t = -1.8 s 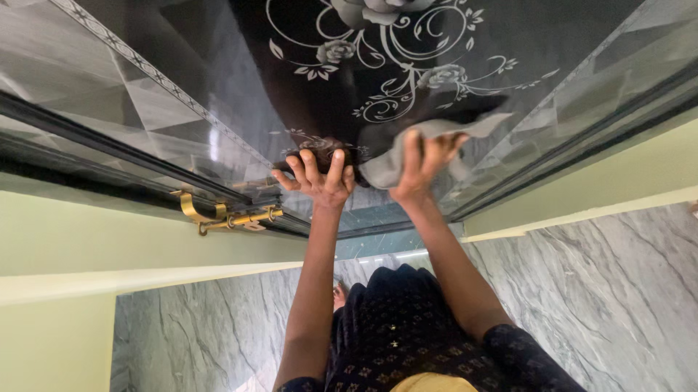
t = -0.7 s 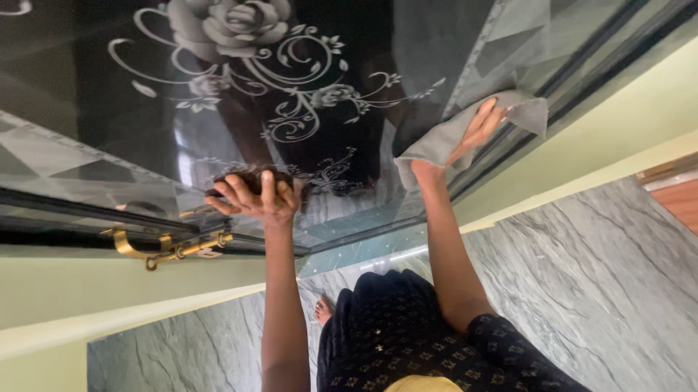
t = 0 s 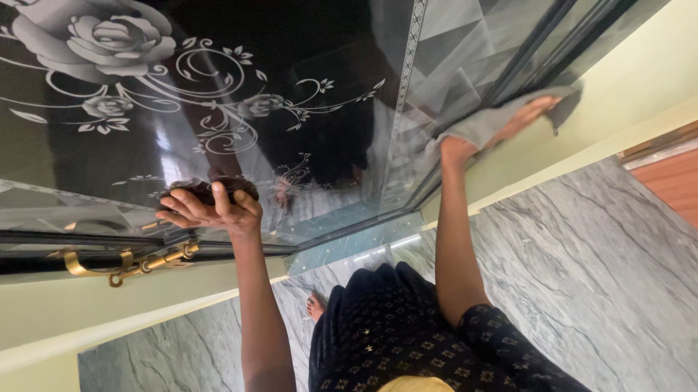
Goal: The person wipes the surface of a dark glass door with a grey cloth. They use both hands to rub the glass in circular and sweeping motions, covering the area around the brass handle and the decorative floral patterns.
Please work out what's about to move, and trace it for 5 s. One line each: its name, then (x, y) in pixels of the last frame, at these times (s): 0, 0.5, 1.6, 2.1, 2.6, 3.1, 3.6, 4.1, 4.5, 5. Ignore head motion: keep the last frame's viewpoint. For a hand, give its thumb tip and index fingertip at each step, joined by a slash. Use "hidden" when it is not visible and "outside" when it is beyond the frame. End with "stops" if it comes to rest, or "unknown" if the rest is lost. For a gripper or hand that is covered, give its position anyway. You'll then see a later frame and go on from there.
grey cloth: (499, 122) (519, 86) (308, 176) (234, 176) (171, 202) (179, 215) (138, 199) (177, 193) (164, 209) (165, 214)
left hand: (234, 192)/(215, 180) (239, 193)/(221, 184) (245, 194)/(239, 181) (96, 254)/(56, 257) (95, 267)/(68, 252) (98, 251)/(84, 236) (106, 251)/(98, 238) stops
right hand: (466, 103)/(525, 75) (493, 101)/(553, 61) (278, 193)/(285, 167) (201, 193)/(205, 161) (145, 226)/(134, 195) (174, 232)/(135, 221) (126, 216)/(90, 193) (157, 184)/(180, 155) (138, 214)/(178, 174) (162, 228)/(124, 215)

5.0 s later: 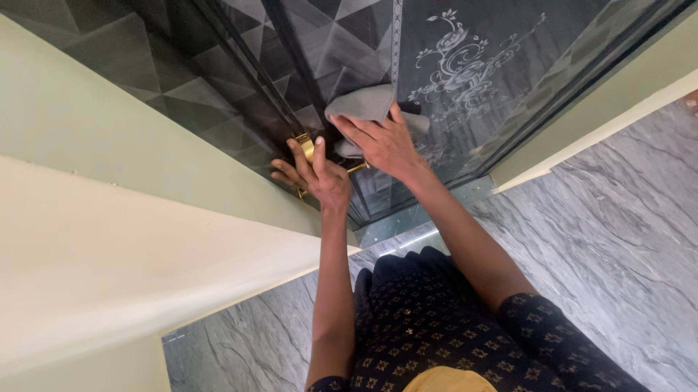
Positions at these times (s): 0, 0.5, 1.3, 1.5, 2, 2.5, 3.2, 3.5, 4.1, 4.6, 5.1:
grey cloth: (369, 117) (445, 65) (537, 47) (538, 55) (532, 49) (558, 41) (538, 46) (579, 25) (623, 31) (627, 25) (579, 39)
left hand: (314, 158)/(318, 140) (315, 158)/(317, 138) (299, 162)/(301, 146) (290, 166)/(285, 148) (374, 117)/(349, 104) (358, 123)/(334, 111) (360, 130)/(334, 121) (362, 131)/(335, 120) (366, 125)/(340, 115) stops
right hand: (358, 135)/(337, 116) (437, 83)/(431, 49) (508, 57)/(559, 4) (511, 62)/(566, 17) (509, 55)/(552, 19) (518, 45)/outside (493, 74)/(528, 26) (531, 43)/outside (594, 13)/outside (606, 34)/(678, 3) (533, 52)/(599, 2)

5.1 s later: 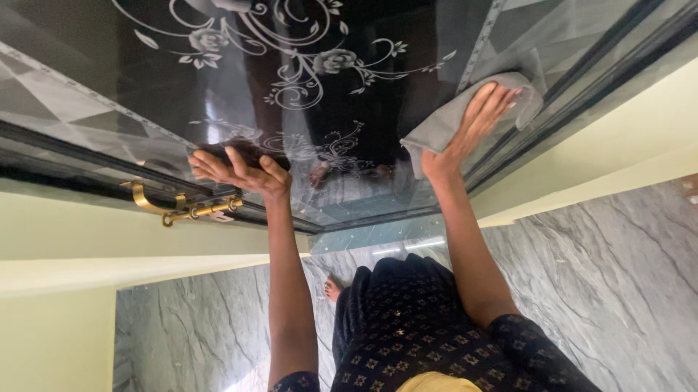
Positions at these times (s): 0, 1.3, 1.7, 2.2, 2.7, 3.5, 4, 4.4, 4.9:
grey cloth: (471, 118) (375, 130) (458, 113) (479, 133) (468, 129) (378, 143) (323, 150) (285, 141) (208, 177)
left hand: (261, 159)/(227, 148) (258, 159)/(224, 149) (261, 159)/(227, 149) (262, 159)/(230, 147) (262, 157)/(229, 146) (372, 211)/(377, 197) (359, 158)/(352, 139) (334, 137)/(326, 113) (240, 180)/(197, 143)
right hand: (428, 120)/(493, 86) (368, 139)/(362, 112) (447, 115)/(482, 77) (446, 125)/(514, 100) (435, 123)/(496, 92) (366, 145)/(375, 116) (507, 92)/(557, 54) (530, 78)/(582, 40) (542, 69)/(560, 49)

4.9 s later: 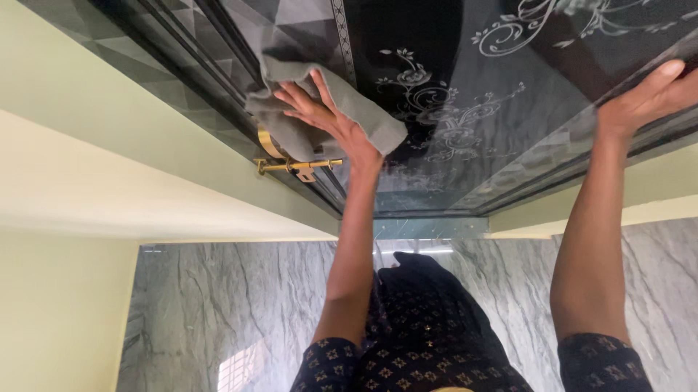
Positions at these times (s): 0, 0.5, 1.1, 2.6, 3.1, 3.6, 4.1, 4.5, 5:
grey cloth: (318, 109) (345, 94) (403, 104) (373, 85) (415, 106) (484, 106) (509, 93) (499, 94) (528, 105)
left hand: (354, 118)/(313, 72) (381, 88)/(385, 52) (442, 111)/(454, 86) (400, 64)/(390, 42) (452, 102)/(444, 80) (510, 113)/(519, 94) (519, 112)/(532, 82) (427, 104)/(407, 76) (415, 114)/(395, 87)
right hand: (672, 67)/(696, 48) (667, 65)/outside (668, 65)/outside (668, 62)/outside (655, 65)/outside (667, 56)/outside (542, 104)/(556, 77) (470, 101)/(475, 73) (508, 97)/(528, 80)

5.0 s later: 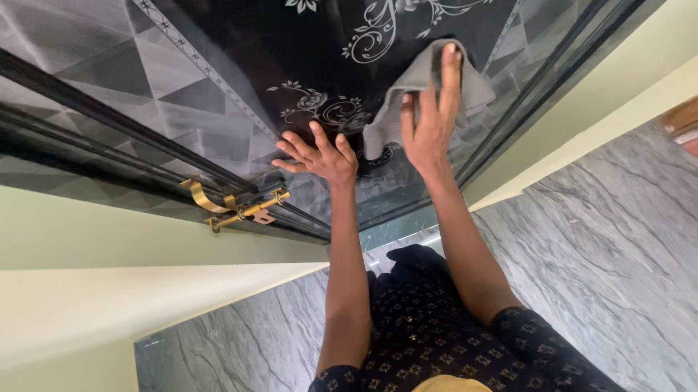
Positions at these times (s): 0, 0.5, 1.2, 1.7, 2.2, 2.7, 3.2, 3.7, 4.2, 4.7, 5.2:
grey cloth: (431, 96) (474, 79) (494, 87) (520, 64) (461, 84) (413, 101) (513, 59) outside outside (578, 10) (487, 77)
left hand: (339, 136)/(310, 120) (337, 134)/(310, 123) (340, 132)/(313, 122) (338, 135)/(313, 125) (334, 138)/(307, 128) (335, 138)/(307, 128) (331, 139)/(302, 129) (334, 140)/(305, 130) (332, 143)/(304, 133) (337, 142)/(307, 131) (333, 145)/(304, 136)
right hand: (411, 95)/(421, 75) (469, 71)/(486, 41) (498, 71)/(536, 53) (503, 61)/(551, 36) (416, 103)/(424, 80) (382, 131)/(377, 91) (495, 48)/(519, 25) (452, 15)/outside outside (560, 13)/outside (460, 84)/(498, 61)

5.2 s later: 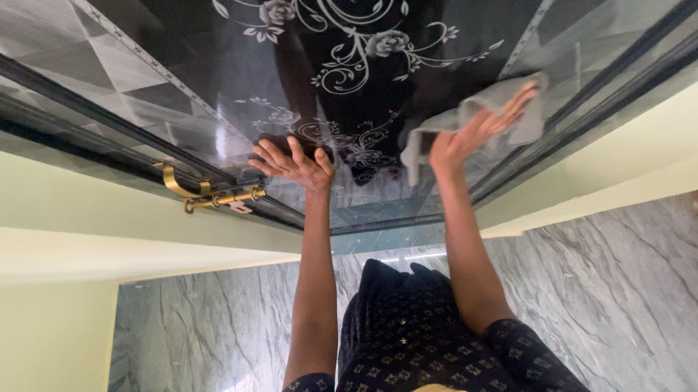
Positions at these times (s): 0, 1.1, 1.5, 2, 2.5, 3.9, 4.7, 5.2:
grey cloth: (480, 122) (340, 120) (291, 127) (279, 141) (298, 108) (409, 126) (485, 136) (473, 152)
left hand: (317, 151)/(289, 137) (255, 188)/(252, 147) (182, 199)/(182, 163) (192, 181)/(198, 146) (191, 175)/(199, 145) (274, 163)/(260, 138) (274, 158)/(256, 147) (279, 153)/(256, 141)
right hand: (455, 122)/(492, 109) (302, 133)/(324, 98) (257, 148)/(256, 120) (254, 157)/(236, 130) (260, 111)/(285, 75) (398, 124)/(416, 113) (480, 123)/(499, 121) (468, 134)/(487, 132)

